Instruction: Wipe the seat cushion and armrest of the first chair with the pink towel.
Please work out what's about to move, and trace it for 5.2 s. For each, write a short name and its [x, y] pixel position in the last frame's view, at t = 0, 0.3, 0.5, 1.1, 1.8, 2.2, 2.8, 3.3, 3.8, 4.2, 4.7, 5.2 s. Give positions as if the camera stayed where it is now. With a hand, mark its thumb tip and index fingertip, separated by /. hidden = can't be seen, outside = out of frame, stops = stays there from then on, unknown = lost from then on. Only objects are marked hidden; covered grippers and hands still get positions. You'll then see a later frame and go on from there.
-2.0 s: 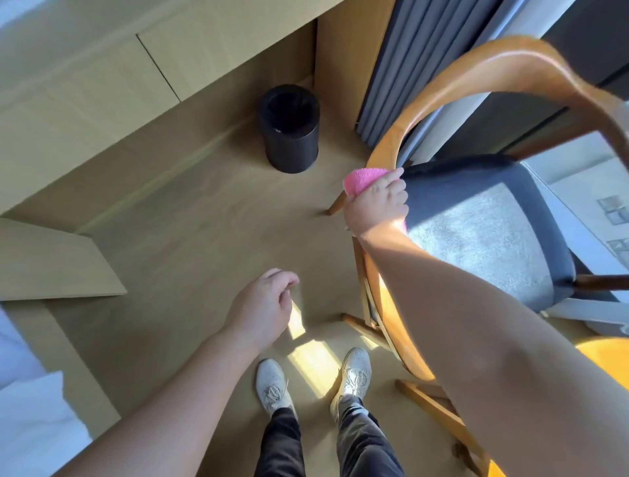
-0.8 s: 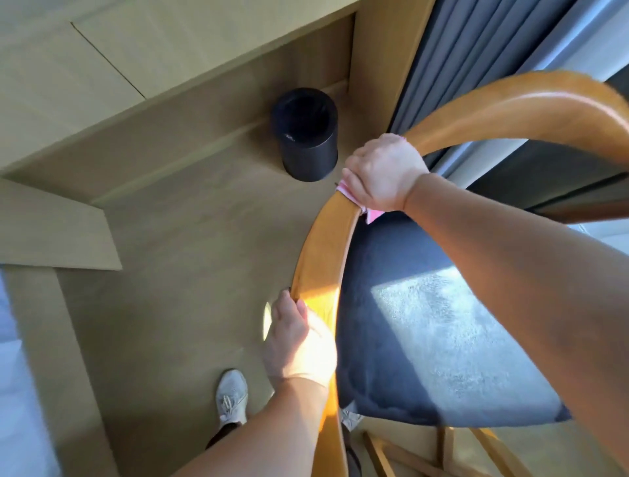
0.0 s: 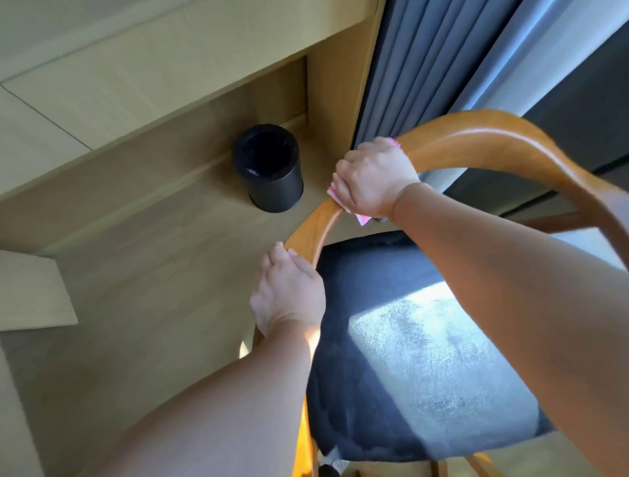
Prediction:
pink towel: [366, 185] [394, 162] [429, 153] [426, 152] [442, 146] [506, 150] [539, 180] [567, 201] [609, 232] [625, 252] [622, 243] outside
left hand: [286, 254]/[275, 242] [283, 254]/[272, 242] [283, 252]/[272, 243] [285, 253]/[274, 243] [398, 162]/[379, 147] [399, 163]/[376, 160] [524, 148]/[512, 123] [524, 148]/[514, 121] [525, 150]/[514, 121] [527, 149]/[520, 121] [568, 221]/outside [555, 228]/outside
right hand: [331, 171]/[356, 179] [367, 143]/[391, 157] [422, 108]/[439, 131] [424, 109]/[437, 132] [438, 142]/[426, 107] [500, 152]/[516, 115] [534, 175]/[551, 144] [565, 188]/[579, 171] [595, 225]/outside [604, 251]/outside [606, 241]/outside outside

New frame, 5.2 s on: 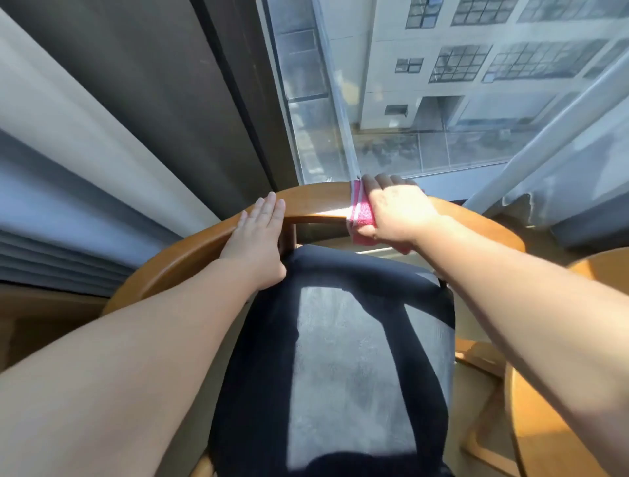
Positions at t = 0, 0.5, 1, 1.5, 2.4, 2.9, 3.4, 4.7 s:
pink towel: [366, 209] [432, 225] [432, 226] [467, 242] [496, 299] [364, 362] [290, 421] [191, 261]
left hand: [274, 255]/[280, 193] [277, 257]/[281, 194] [379, 262]/[408, 206] [374, 265]/[406, 206] [324, 304]/[337, 251] outside/[168, 441] outside outside
right hand: [357, 227]/[368, 182] [419, 239]/[443, 203] [418, 240]/[440, 198] [450, 253]/[480, 216] [506, 296]/[500, 294] [337, 348]/[341, 339] [284, 414]/[276, 415] [135, 255]/[211, 251]

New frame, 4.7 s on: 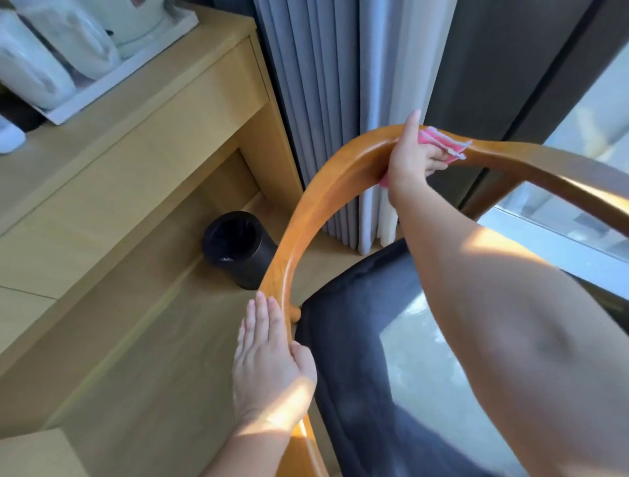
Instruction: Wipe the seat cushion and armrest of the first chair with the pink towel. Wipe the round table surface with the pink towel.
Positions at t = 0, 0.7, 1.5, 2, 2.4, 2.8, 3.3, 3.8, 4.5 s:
pink towel: [432, 149] [357, 182] [354, 299] hidden hidden hidden hidden hidden hidden
left hand: [293, 336]/[265, 290] [295, 340]/[266, 293] [294, 349]/[278, 289] unknown
right hand: [415, 111]/[443, 157] [324, 168]/[375, 179] [366, 267]/[340, 266] unknown

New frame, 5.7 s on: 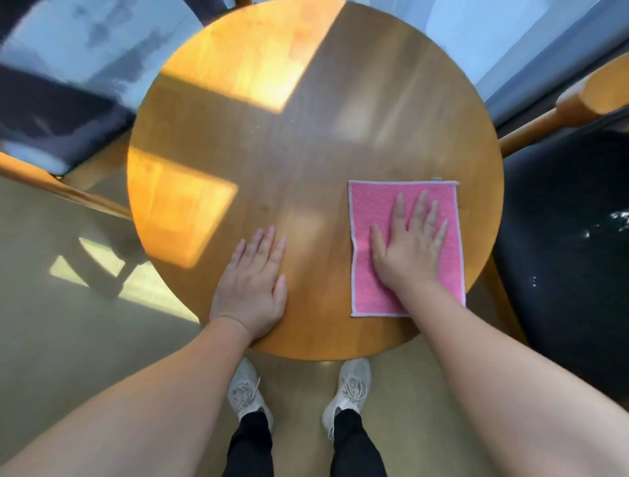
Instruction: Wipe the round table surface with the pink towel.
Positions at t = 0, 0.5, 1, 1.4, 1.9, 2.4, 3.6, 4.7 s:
pink towel: [406, 248] [424, 201] [452, 218] [389, 197] [357, 298] [332, 300] [306, 192] [254, 242]
left hand: [281, 274]/[277, 241] [281, 275]/[279, 244] [281, 274]/[276, 242] [281, 275]/[278, 242] [274, 277]/[275, 243] [219, 253]/[218, 222] [207, 254]/[219, 220] [140, 240]/[154, 205]
right hand: [374, 224]/[404, 194] [397, 179]/[420, 151] [426, 192]/[457, 168] [361, 180]/[369, 150] [321, 309]/[320, 274] [287, 305]/[305, 263] [260, 199]/[265, 162] [209, 245]/[219, 204]

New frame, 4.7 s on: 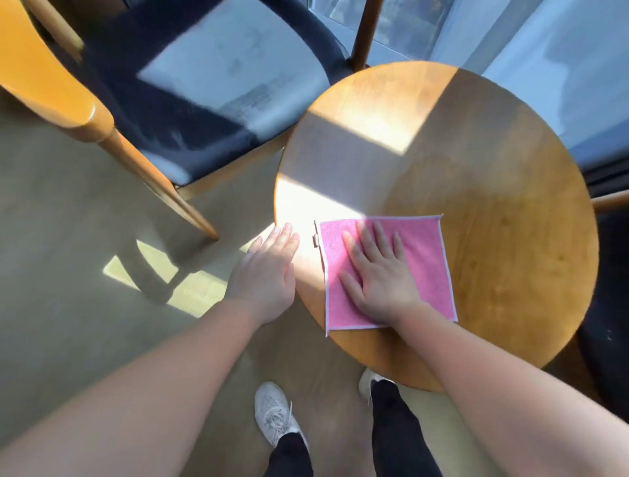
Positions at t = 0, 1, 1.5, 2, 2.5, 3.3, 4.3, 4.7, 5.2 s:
pink towel: [384, 272] [362, 200] [353, 293] [325, 187] [360, 117] [463, 187] [415, 100] [491, 159] [519, 234]
left hand: [286, 258]/[297, 227] [249, 277]/[260, 236] [231, 289]/[241, 249] [232, 253]/[240, 219] [346, 201]/[333, 181] [354, 203]/[346, 180] [357, 201]/[347, 177] stops
right hand: [342, 270]/[347, 232] [324, 205]/[326, 172] [306, 311]/[304, 273] [281, 195]/[277, 165] [321, 110]/[321, 89] [430, 169]/[439, 144] [382, 88]/[387, 65] [460, 134]/[475, 116] [489, 207]/[511, 186]

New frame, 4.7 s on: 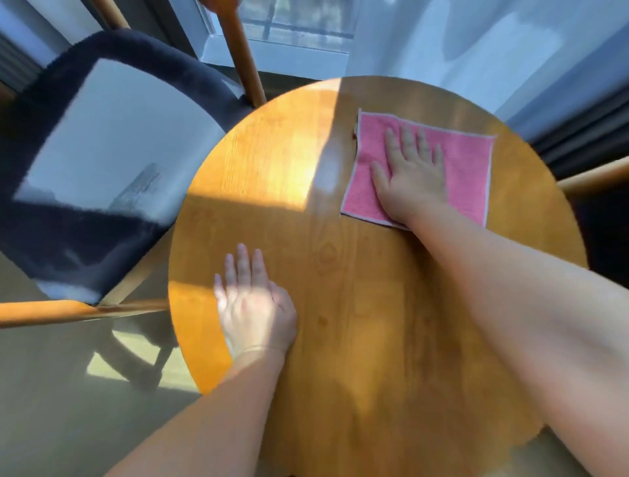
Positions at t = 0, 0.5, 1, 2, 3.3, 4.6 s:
pink towel: [419, 173] [475, 256] [530, 275] [463, 141] [280, 117] hidden
left hand: [270, 285]/[254, 255] [269, 286]/[251, 255] [351, 274]/[330, 240] [353, 276]/[331, 249] [356, 277]/[335, 246] unknown
right hand: [372, 158]/[387, 126] [429, 234]/[451, 200] [492, 252]/[517, 220] [433, 120]/[463, 96] [249, 79]/[269, 104] unknown

